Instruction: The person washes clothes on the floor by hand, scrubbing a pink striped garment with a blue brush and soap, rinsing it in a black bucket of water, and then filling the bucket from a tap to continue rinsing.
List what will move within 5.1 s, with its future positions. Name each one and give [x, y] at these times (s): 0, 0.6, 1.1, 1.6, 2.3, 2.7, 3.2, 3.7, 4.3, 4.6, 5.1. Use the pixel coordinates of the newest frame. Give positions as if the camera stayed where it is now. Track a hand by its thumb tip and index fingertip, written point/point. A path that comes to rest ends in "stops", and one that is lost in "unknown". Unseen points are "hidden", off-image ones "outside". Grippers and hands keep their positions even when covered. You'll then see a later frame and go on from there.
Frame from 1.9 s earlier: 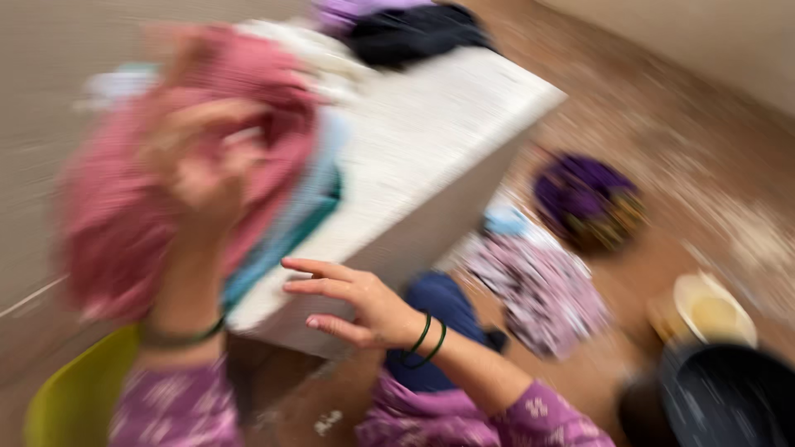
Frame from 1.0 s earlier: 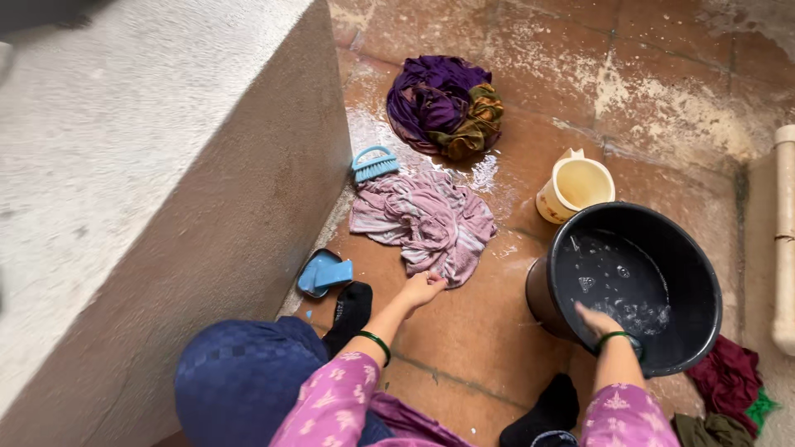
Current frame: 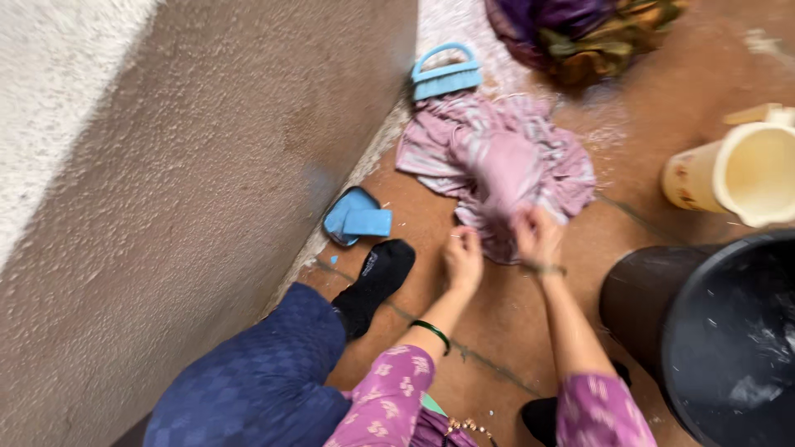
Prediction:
pink striped garment: [499, 168] [483, 250] [479, 245] [507, 236] [541, 188] [541, 188] [541, 188] [541, 188] [552, 187] [550, 243] [550, 225]
blue soap bar: [368, 222] [368, 222] [368, 222] [368, 222] [380, 234] [366, 232] [408, 209] [567, 248] [518, 271] [530, 339] [489, 336]
left hand: [473, 232]/[470, 230] [459, 316]/[448, 309] [474, 261]/[455, 233] [471, 175]/[463, 182] [368, 263]/[385, 207] [361, 249]/[373, 217] [425, 189]/[417, 183] [538, 223]/[547, 221] [482, 307]/[483, 277] [492, 374]/[491, 365] [520, 247]/[515, 245]
right hand: [514, 224]/[517, 216] [503, 307]/[506, 303] [497, 259]/[525, 213] [620, 218]/[620, 217] [672, 338]/[680, 344] [740, 336]/[716, 307] [705, 328]/[685, 321] [554, 238]/[565, 225] [533, 284]/[536, 275] [538, 351]/[542, 341] [486, 354]/[484, 338]

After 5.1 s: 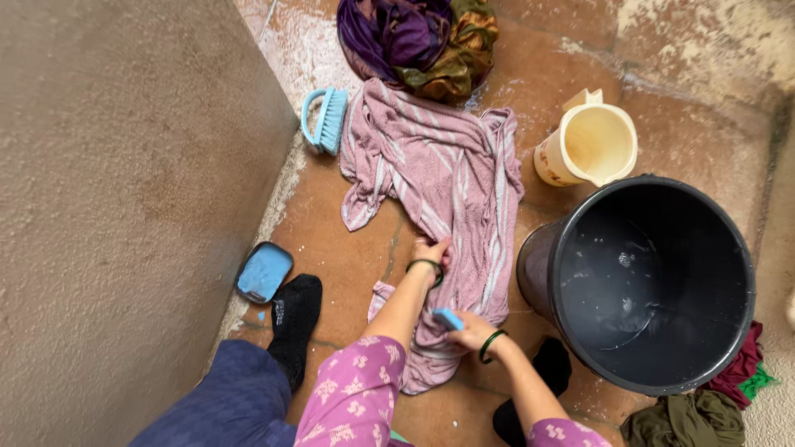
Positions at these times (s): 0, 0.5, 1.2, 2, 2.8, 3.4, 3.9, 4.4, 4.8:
pink striped garment: [447, 199] [442, 188] [429, 175] [444, 187] [459, 179] [440, 211] [446, 203] [452, 201] [455, 220]
blue soap bar: [448, 320] [466, 264] [455, 238] [436, 263] [463, 269] [392, 301] [378, 281] [491, 214] [501, 232]
left hand: [445, 229]/[440, 228] [365, 119]/[379, 130] [444, 235]/[447, 242] [390, 319]/[387, 289] [400, 279]/[380, 255] [408, 377]/[404, 351] [408, 376]/[407, 349] [411, 163]/[402, 164] [446, 378]/[451, 368]
right hand: [448, 337]/[444, 323] [477, 267]/[492, 244] [533, 246]/[511, 247] [437, 262]/[447, 248] [461, 272]/[470, 250] [392, 314]/[382, 301] [386, 297]/[381, 277] [480, 215]/[494, 201] [490, 226]/[499, 218]

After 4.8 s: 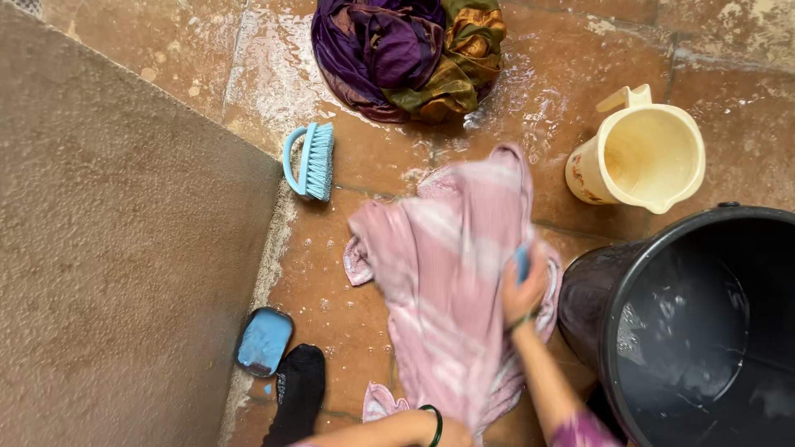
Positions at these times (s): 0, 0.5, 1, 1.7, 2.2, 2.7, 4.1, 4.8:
pink striped garment: [453, 279] [437, 308] [454, 272] [477, 313] [464, 327] [448, 344] [454, 391] [455, 392]
blue soap bar: [522, 262] [451, 240] [546, 187] [408, 245] [271, 344] stops
left hand: outside/[477, 438] [450, 389]/[445, 379] [426, 261]/[406, 219] [462, 422]/[455, 380] [457, 426]/[452, 377] [403, 264]/[391, 243] [453, 404]/[447, 369] [445, 318]/[436, 321]
right hand: [507, 258]/[518, 245] [452, 248]/[465, 222] [530, 197]/[561, 167] [389, 251]/[399, 233] [465, 245]/[492, 206] [451, 298]/[458, 278] [432, 411]/[433, 374] [450, 354]/[466, 310]

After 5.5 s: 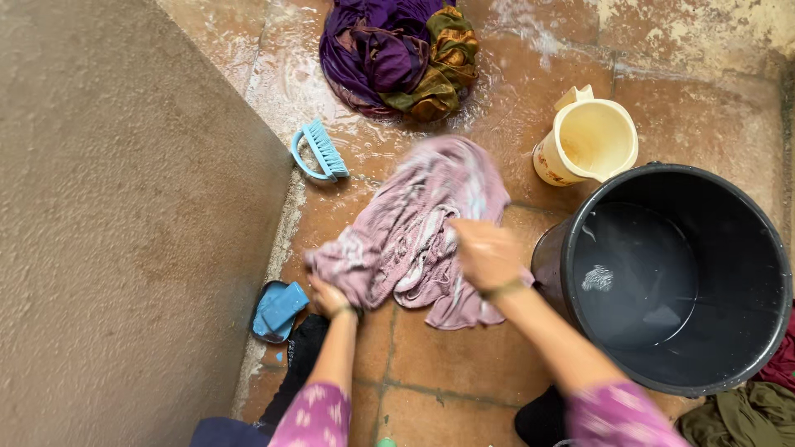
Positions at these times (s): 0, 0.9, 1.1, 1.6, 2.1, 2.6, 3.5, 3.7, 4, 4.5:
pink striped garment: [422, 236] [444, 252] [441, 267] [430, 268] [436, 318] [431, 291] [425, 326] [423, 334] [423, 333] [431, 359]
left hand: [311, 274]/[338, 280] [443, 262]/[440, 230] [435, 320]/[434, 290] [340, 248]/[328, 241] [432, 343]/[435, 318] [409, 246]/[396, 229] [429, 280]/[425, 280] [426, 263]/[419, 268] [416, 256]/[390, 226] [443, 337]/[434, 318]
right hand: [468, 236]/[453, 224] [492, 256]/[476, 249] [443, 232]/[450, 219] [462, 241]/[464, 226] [439, 334]/[432, 320] [449, 247]/[462, 220] [435, 272]/[437, 272] [434, 251]/[435, 256] [427, 247]/[434, 237] [465, 307]/[466, 293]

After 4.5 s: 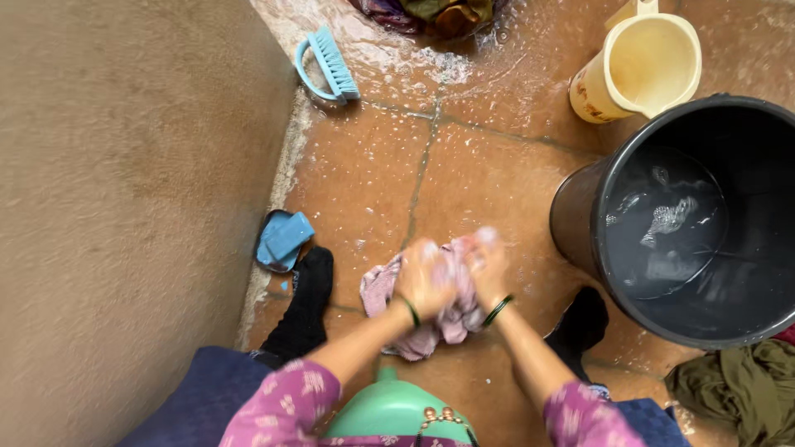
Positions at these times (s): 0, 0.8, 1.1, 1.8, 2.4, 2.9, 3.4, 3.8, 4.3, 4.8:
pink striped garment: [429, 298] [420, 296] [420, 299] [433, 311] [419, 318] [419, 295] [431, 230] [432, 222] [453, 291] [407, 324]
left hand: [443, 277]/[435, 258] [430, 292]/[436, 273] [420, 267]/[417, 240] [419, 231]/[392, 206] [445, 297]/[439, 289] [440, 245]/[436, 248] [327, 221]/[338, 216] [375, 226]/[360, 221] [446, 252]/[433, 215] [462, 274]/[458, 259]
right hand: [468, 249]/[470, 234] [439, 248]/[442, 249] [442, 232]/[444, 232] [388, 355]/[379, 337] [443, 302]/[447, 288] [456, 262]/[463, 252] [508, 253]/[499, 250] [440, 263]/[437, 234] [595, 319]/[600, 285] [451, 330]/[489, 299]

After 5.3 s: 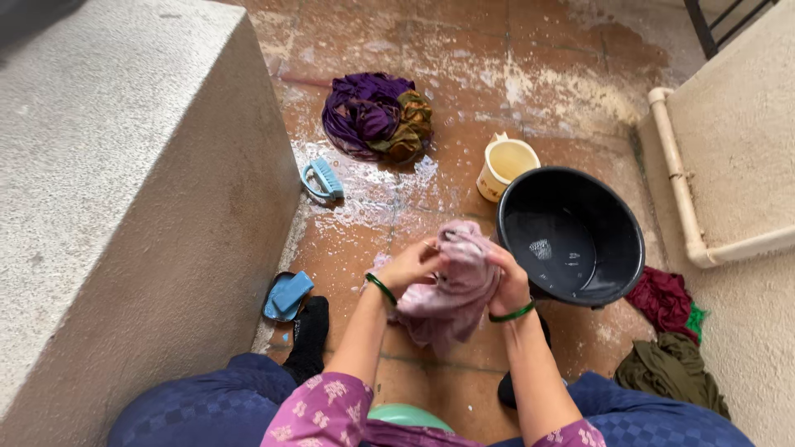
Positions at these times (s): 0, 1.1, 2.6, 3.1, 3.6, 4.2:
pink striped garment: [447, 286] [407, 284] [466, 270] [436, 304] [475, 300] [433, 294]
left hand: [446, 259]/[448, 247] [361, 243]/[345, 238] [372, 210]/[377, 218] [482, 281]/[481, 269] [388, 286]/[394, 275] [482, 276]/[475, 266]
right hand: [492, 252]/[461, 234] [446, 289]/[456, 287] [609, 259]/[586, 245] [487, 277]/[489, 270] [569, 266]/[570, 265] [483, 286]/[495, 257]

